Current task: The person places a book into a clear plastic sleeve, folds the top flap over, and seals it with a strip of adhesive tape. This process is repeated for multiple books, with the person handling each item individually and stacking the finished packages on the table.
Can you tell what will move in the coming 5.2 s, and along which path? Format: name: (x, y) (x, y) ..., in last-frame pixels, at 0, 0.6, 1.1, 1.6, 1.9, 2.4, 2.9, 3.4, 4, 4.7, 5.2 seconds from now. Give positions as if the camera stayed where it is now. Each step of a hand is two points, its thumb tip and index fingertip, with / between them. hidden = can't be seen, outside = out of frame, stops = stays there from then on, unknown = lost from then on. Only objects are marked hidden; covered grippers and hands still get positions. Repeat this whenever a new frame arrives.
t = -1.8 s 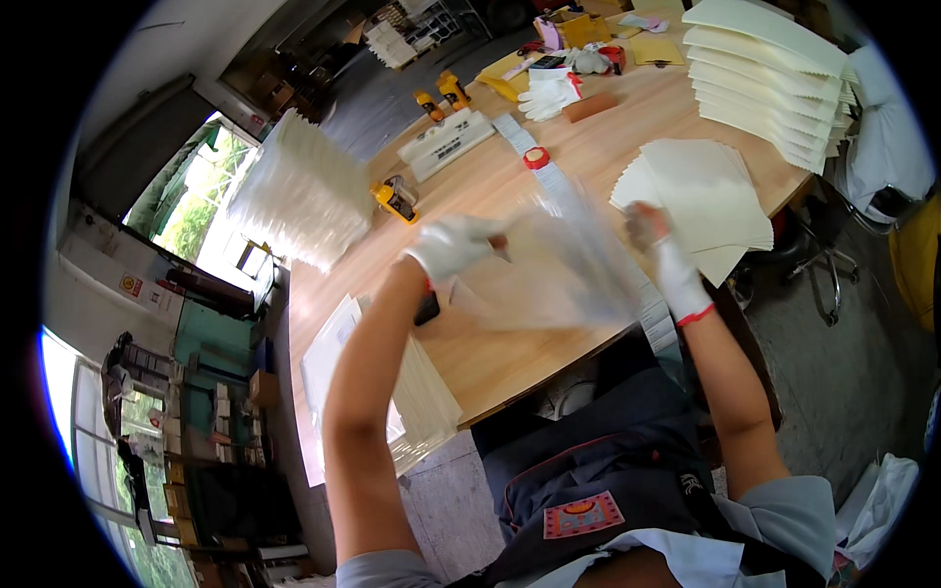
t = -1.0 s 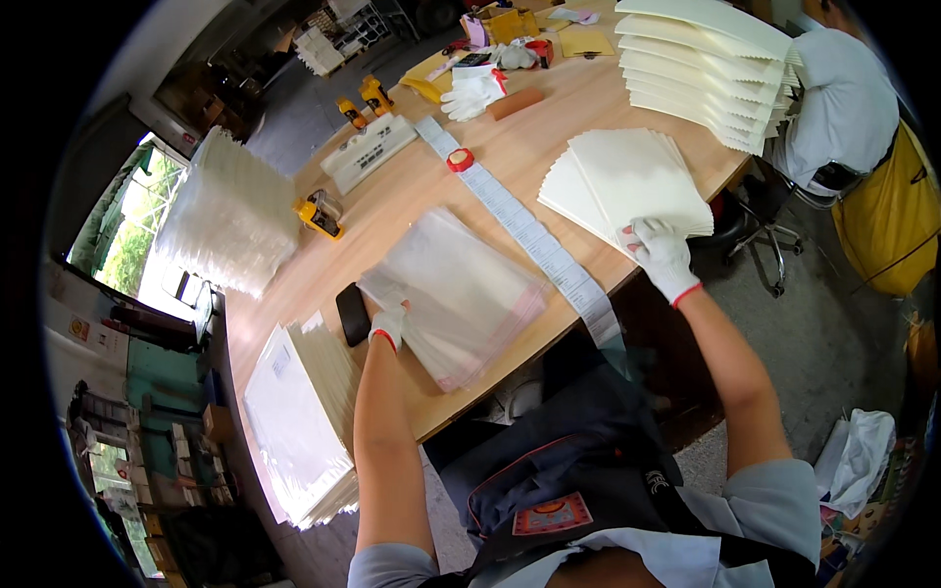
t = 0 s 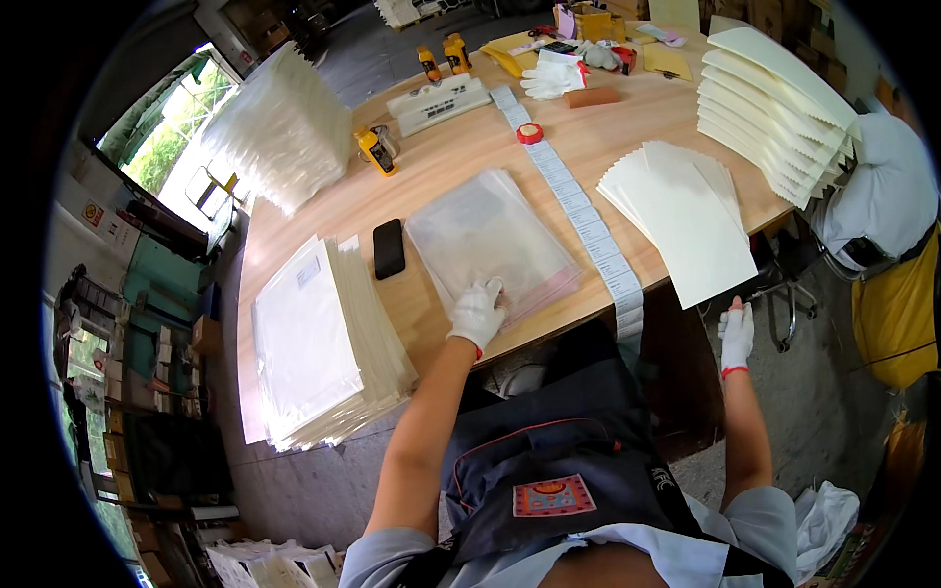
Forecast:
bunch of clear plastic sleeves: (490, 247) (490, 247) (477, 248) (468, 238) (471, 235) (470, 237) (468, 241) (468, 244) (478, 240) stops
left hand: (499, 308)/(499, 290) (526, 322)/(519, 292) (528, 312)/(511, 277) (474, 281)/(475, 278) (482, 277)/(474, 274) (477, 276)/(494, 297) (478, 277)/(490, 288) (486, 282)/(492, 291) (485, 279)/(494, 284) (485, 285)/(490, 289) (515, 301)/(502, 309)
right hand: (739, 298)/(733, 302) (640, 291)/(632, 299) (534, 262)/(541, 271) (491, 293)/(500, 259) (504, 284)/(512, 259) (502, 288)/(509, 263) (501, 286)/(514, 277) (507, 283)/(524, 286) (503, 285)/(506, 260) (565, 268)/(559, 259) (505, 244)/(502, 242)

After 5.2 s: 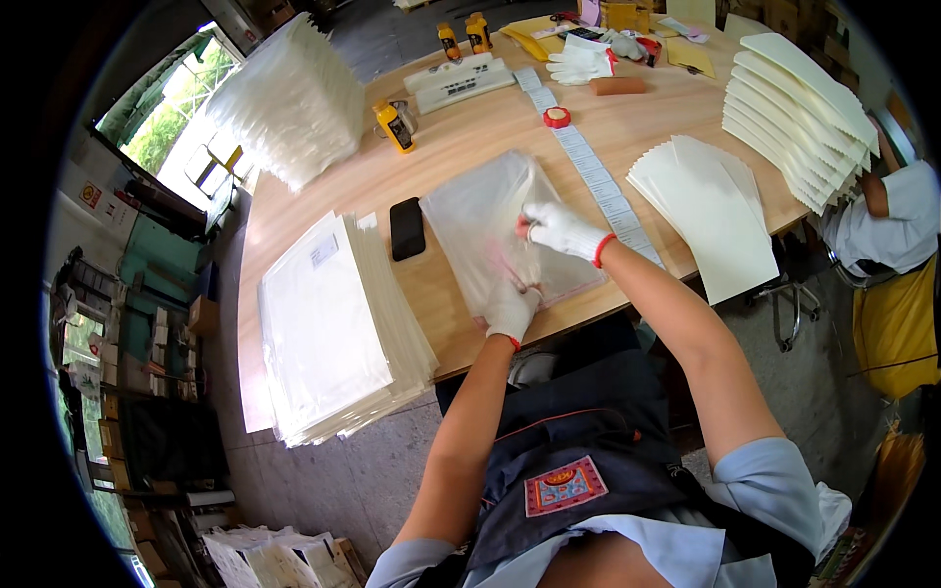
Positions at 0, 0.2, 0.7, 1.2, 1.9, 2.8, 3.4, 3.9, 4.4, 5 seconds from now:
bunch of clear plastic sleeves: (500, 231) (509, 231) (498, 231) (511, 232) (500, 230) (428, 197) (514, 248) (499, 229) stops
thin cream booklet: (720, 220) (720, 220) (720, 220) (720, 220) (720, 220) (720, 220) (720, 220) (716, 224) (699, 218) (605, 316)
left hand: (535, 289)/(521, 296) (530, 285)/(531, 290) (537, 282)/(523, 284) (531, 279)/(521, 287) (510, 274)/(513, 287) (394, 201)/(394, 176) (496, 305)/(502, 296) (539, 328)/(569, 324) (500, 305)/(500, 283) (486, 298)/(492, 280)
right hand: (533, 229)/(530, 227) (594, 245)/(586, 241) (552, 239)/(552, 232) (595, 262)/(589, 260) (531, 268)/(544, 258) (473, 243)/(452, 245) (588, 243)/(598, 211) (750, 269)/(738, 271) (749, 264)/(749, 260) (675, 357)/(661, 348)

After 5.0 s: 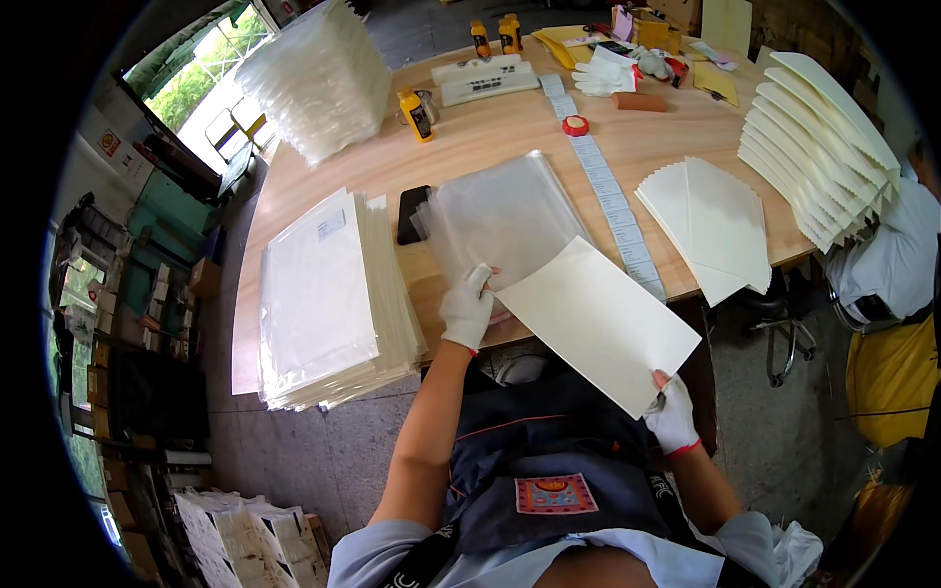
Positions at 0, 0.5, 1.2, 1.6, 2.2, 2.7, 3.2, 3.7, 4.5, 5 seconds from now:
thin cream booklet: (598, 323) (581, 319) (535, 268) (528, 265) (524, 270) (527, 272) (512, 285) (514, 283) (514, 283) (520, 334)
clear plastic sleeve: (512, 231) (518, 247) (531, 266) (527, 267) (522, 273) (525, 272) (509, 286) (512, 285) (512, 285) (518, 334)
long strip of labels: (613, 203) (613, 203) (613, 203) (613, 203) (613, 203) (613, 203) (613, 203) (620, 224) (607, 220) (607, 220)
small printed label: hidden hidden hidden hidden hidden hidden hidden hidden (607, 311) (541, 271)
left hand: (485, 289)/(494, 273) (532, 307)/(528, 295) (529, 364)/(535, 357) (500, 358)/(508, 362) (488, 361)/(496, 369) (501, 364)/(500, 359) (471, 360)/(462, 357) (580, 364)/(585, 357) (538, 359)/(544, 361) (479, 415)/(482, 419)
right hand: (662, 373)/(650, 363) (634, 376)/(631, 377) (584, 347)/(569, 339) (529, 366)/(529, 360) (692, 317)/(685, 319) (611, 339)/(612, 321) (618, 303)/(628, 302) (647, 352)/(649, 342) (622, 309)/(621, 305) (540, 259)/(542, 261)

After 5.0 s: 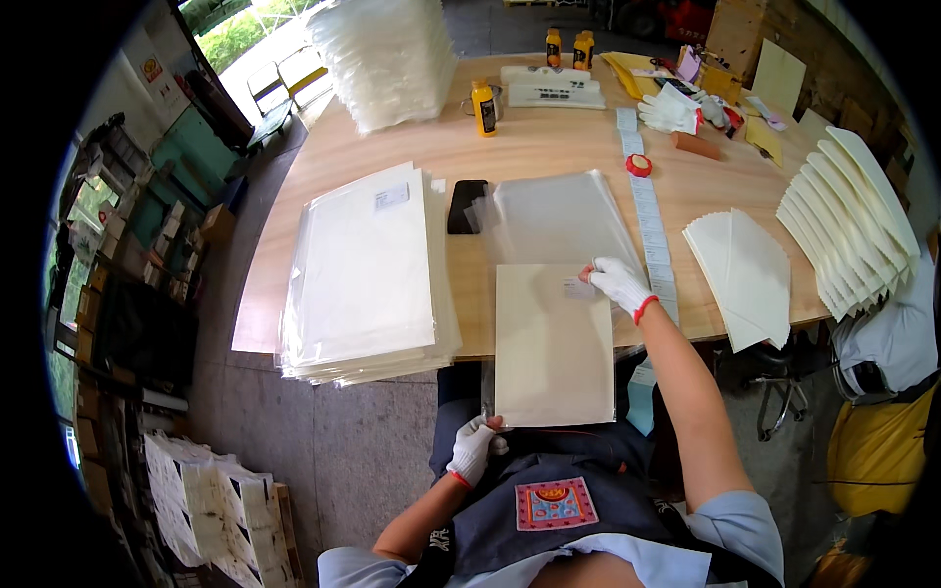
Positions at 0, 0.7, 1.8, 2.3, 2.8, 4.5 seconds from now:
thin cream booklet: (553, 345) (561, 340) (360, 261) stops
thin cream booklet: hidden hidden (761, 280) (757, 274) (758, 273) (564, 287)
clear plastic sleeve: (551, 345) (558, 340) (360, 261) stops
clear plastic sleeve: hidden hidden hidden hidden (563, 242) (561, 290)
small printed label: (579, 288) (574, 280) (387, 185) stops
left hand: (496, 418)/(498, 423) (519, 392)/(521, 379) (509, 403)/(509, 382) (556, 318)/(560, 290) (542, 316)/(545, 301) (545, 380)/(549, 377)
right hand: (587, 276)/(586, 279) (602, 396)/(599, 402) (749, 323)/(737, 319) (746, 307)/(736, 303) (764, 329)/(768, 321) (605, 372)/(588, 369)

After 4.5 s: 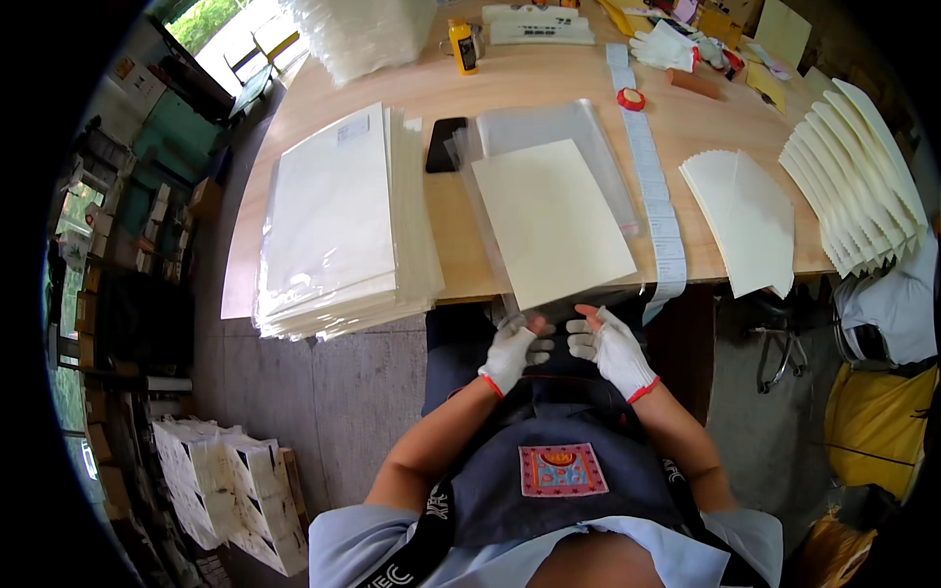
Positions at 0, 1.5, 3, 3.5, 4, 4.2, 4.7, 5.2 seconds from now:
thin cream booklet: (551, 223) (547, 228) (532, 231) (530, 253) (537, 280) (527, 275) (381, 199) (326, 214)
clear plastic sleeve: (548, 226) (543, 231) (531, 233) (528, 254) (535, 282) (525, 277) (379, 202) (326, 214)
small printed label: hidden hidden hidden (579, 240) (559, 214) (555, 214) (460, 171) (352, 133)
left hand: (534, 322)/(539, 319) (508, 321)/(502, 316) (635, 324)/(639, 327) (478, 339)/(482, 344) (478, 369)/(482, 375) (474, 357)/(475, 363) (293, 325)/(299, 322) (308, 356)/(294, 348)
right hand: (597, 313)/(580, 310) (619, 302)/(626, 290) (678, 331)/(684, 325) (594, 229)/(594, 229) (569, 199)/(574, 195) (599, 251)/(610, 252) (483, 261)/(499, 279) (553, 230)/(541, 239)

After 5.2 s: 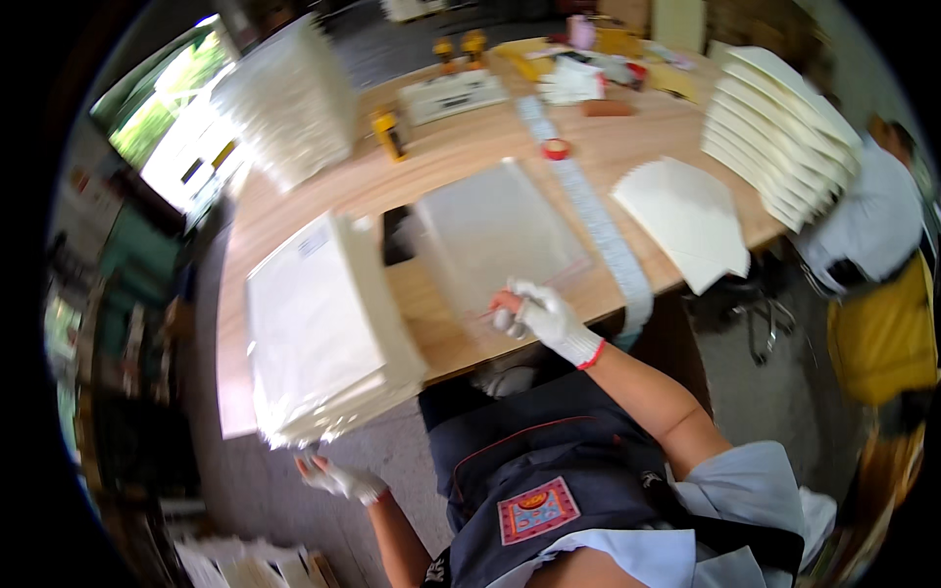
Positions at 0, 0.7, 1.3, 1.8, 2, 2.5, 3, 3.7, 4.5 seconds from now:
thin cream booklet: hidden (703, 227) (700, 226) (676, 203) (609, 334) (584, 312) (563, 305) (511, 277) (513, 288)
clear plastic sleeve: hidden hidden hidden (499, 236) (492, 242) (494, 239) (500, 246) (509, 283) (511, 295)
left hand: (317, 458)/(301, 453) (521, 365)/(517, 335) (525, 366)/(517, 332) (510, 313)/(503, 286) (495, 314)/(496, 295) (480, 315)/(481, 297) (508, 313)/(508, 307) (503, 378)/(507, 377) (484, 390)/(491, 395)
right hand: (512, 294)/(504, 304) (750, 273)/(746, 279) (747, 258)/(742, 265) (727, 245)/(720, 244) (696, 303)/(681, 300) (657, 327)/(647, 325) (635, 322)/(630, 326) (556, 363)/(546, 361) (707, 361)/(709, 357)

